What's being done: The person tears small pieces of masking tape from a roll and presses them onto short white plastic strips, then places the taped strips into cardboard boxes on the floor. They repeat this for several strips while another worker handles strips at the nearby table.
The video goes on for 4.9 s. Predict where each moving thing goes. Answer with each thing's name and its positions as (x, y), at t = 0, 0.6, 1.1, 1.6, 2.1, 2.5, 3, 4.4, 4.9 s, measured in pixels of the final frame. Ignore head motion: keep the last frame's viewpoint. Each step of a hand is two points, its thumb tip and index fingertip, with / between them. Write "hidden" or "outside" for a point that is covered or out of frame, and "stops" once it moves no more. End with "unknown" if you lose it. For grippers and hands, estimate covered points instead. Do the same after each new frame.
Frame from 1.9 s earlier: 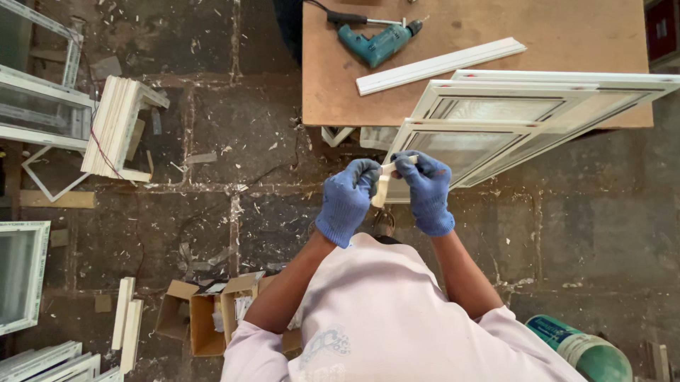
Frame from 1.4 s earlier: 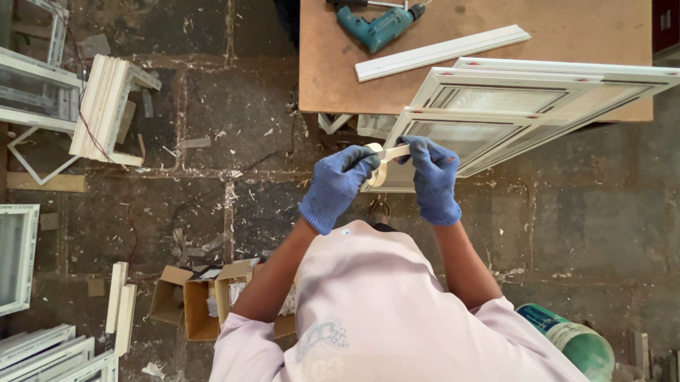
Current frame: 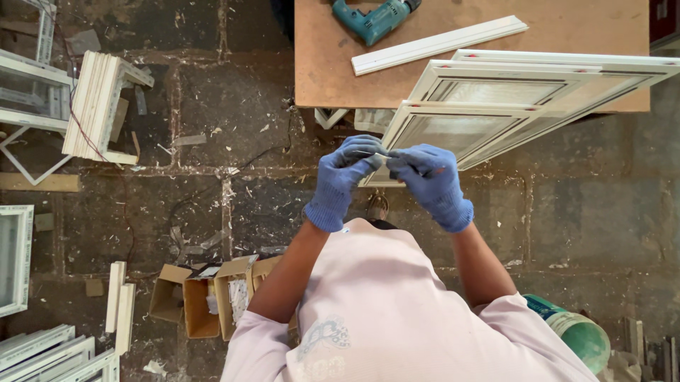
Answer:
masking tape roll: (372, 170) (366, 166) (371, 187) (383, 185) (378, 159) (392, 183) (406, 159) (402, 174) (400, 182)
short thin white strip: (382, 157) (382, 155) (383, 166) (404, 163) (409, 159) (421, 184) (419, 201) (392, 152) (394, 150)
left hand: (380, 161)/(381, 152) (371, 162)/(363, 158) (374, 179)/(379, 168) (382, 165)/(378, 160) (385, 156)/(384, 156) (397, 180)/(395, 177) (401, 199)/(394, 197) (368, 168)/(376, 171) (371, 165)/(377, 171)
right hand: (393, 164)/(390, 156) (395, 160)/(393, 139) (390, 169)/(384, 168) (410, 142)/(388, 164) (432, 154)/(405, 150) (391, 150)/(379, 171) (396, 135)/(387, 154) (390, 194)/(389, 188) (389, 212)/(390, 200)

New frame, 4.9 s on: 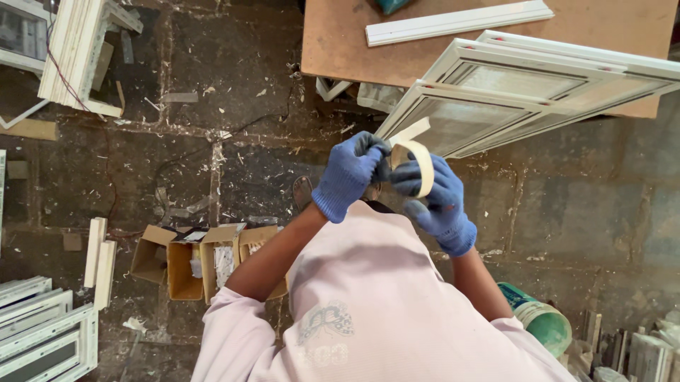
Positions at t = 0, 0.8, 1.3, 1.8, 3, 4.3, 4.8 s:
masking tape roll: (413, 169) (406, 147) (398, 142) (386, 146) (385, 144) (373, 167) (361, 194)
short thin white strip: (407, 133) (427, 173) (414, 186) hidden (400, 184) (387, 176) (366, 170)
left hand: (381, 147)/(386, 153) (399, 178)/(398, 180) (387, 191)/(390, 184) (366, 146)/(368, 147) (370, 190)/(374, 184) (355, 178)/(362, 178) (334, 157)/(351, 171)
right hand: (399, 199)/(400, 186) (404, 156)/(386, 135) (440, 122)/(387, 129) (426, 178)/(386, 165) (468, 123)/(385, 138) (405, 173)/(379, 158) (390, 166)/(382, 163)

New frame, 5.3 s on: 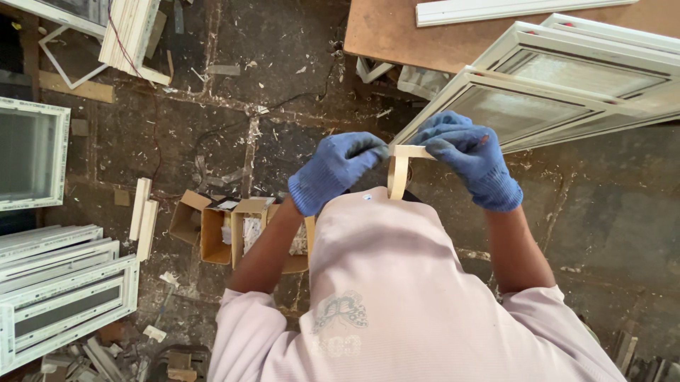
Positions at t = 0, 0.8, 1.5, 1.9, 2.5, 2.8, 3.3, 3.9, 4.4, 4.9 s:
masking tape roll: (397, 175) (422, 176) (432, 150) (431, 130) (394, 115) (412, 135) (426, 156) (421, 139) (415, 137) (443, 182)
short thin white strip: (413, 152) (435, 148) (458, 192) (441, 166) (408, 143) (418, 137) (440, 124) (449, 172) (435, 160) (443, 130)
left hand: (376, 154)/(382, 150) (399, 159)/(405, 157) (422, 200)/(426, 198) (404, 182)/(406, 171) (395, 166)/(396, 148) (394, 147)/(394, 137) (411, 152)/(410, 139) (422, 186)/(418, 178) (410, 181)/(412, 173) (409, 158)/(407, 142)
right hand: (429, 150)/(425, 144) (445, 130)/(427, 126) (398, 121)/(401, 112) (420, 112)/(410, 92) (429, 97)/(415, 81) (416, 137)/(411, 128) (459, 174)/(445, 123) (466, 101)/(417, 83) (474, 146)/(443, 104) (477, 225)/(462, 157)

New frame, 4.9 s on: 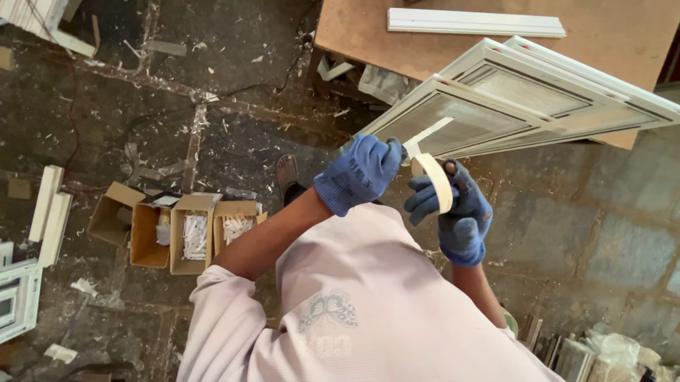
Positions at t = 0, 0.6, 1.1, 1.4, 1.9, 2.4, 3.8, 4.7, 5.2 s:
masking tape roll: (431, 183) (455, 195) (459, 187) (444, 198) (442, 193) (417, 163) (184, 227) outside outside
short thin white strip: (426, 133) (432, 153) (436, 157) (437, 129) (432, 125) (446, 156) (164, 221) outside outside
left hand: (390, 158)/(390, 142) (389, 168)/(396, 149) (402, 178)/(401, 165) (398, 152)/(397, 136) (398, 138)/(403, 142) (409, 161)/(413, 163) (190, 241)/(175, 244) outside outside
right hand: (467, 225)/(446, 159) (478, 227)/(465, 223) (481, 212)/(461, 204) (483, 241)/(440, 230) (480, 226)/(433, 212) (427, 160)/(429, 135) (197, 225)/(201, 226) outside outside

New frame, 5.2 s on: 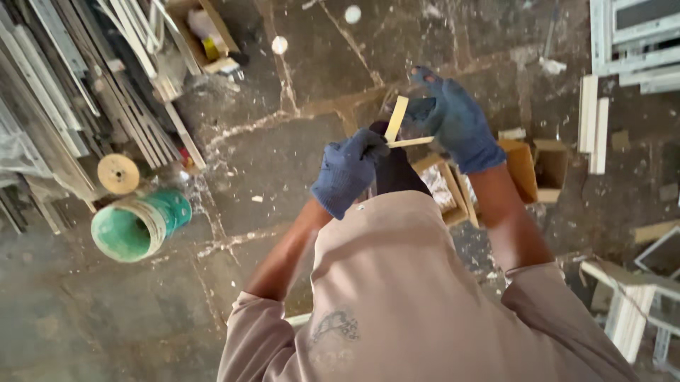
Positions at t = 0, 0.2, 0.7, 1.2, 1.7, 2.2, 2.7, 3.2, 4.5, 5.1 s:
masking tape roll: (396, 118) (408, 12) outside outside outside outside outside outside hidden hidden
short thin white strip: (409, 142) (413, 63) outside outside outside outside outside hidden hidden hidden
left hand: (382, 146)/(381, 145) (387, 64)/(387, 64) outside outside outside outside outside unknown
right hand: (422, 90)/(414, 64) outside outside outside outside outside outside unknown

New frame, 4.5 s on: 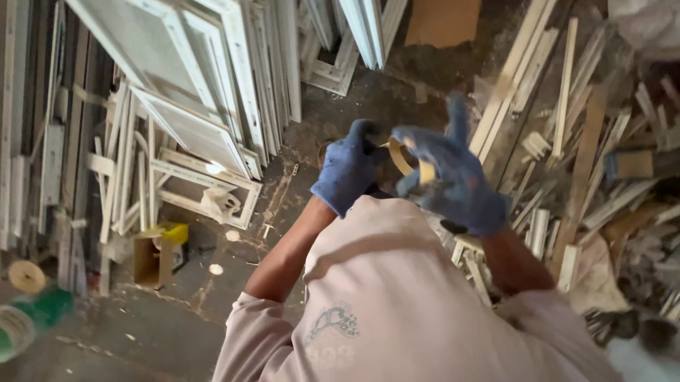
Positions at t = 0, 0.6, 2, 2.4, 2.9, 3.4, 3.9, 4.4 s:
masking tape roll: (411, 159) (404, 148) (205, 312) outside outside outside outside outside
short thin white strip: hidden (408, 173) (232, 318) outside outside outside outside outside
left hand: (383, 151)/(375, 128) (392, 182)/(394, 170) (236, 330)/(225, 327) outside outside outside outside outside
right hand: (412, 197)/(410, 137) (444, 144)/(426, 101) (173, 308)/(168, 274) outside outside outside outside outside

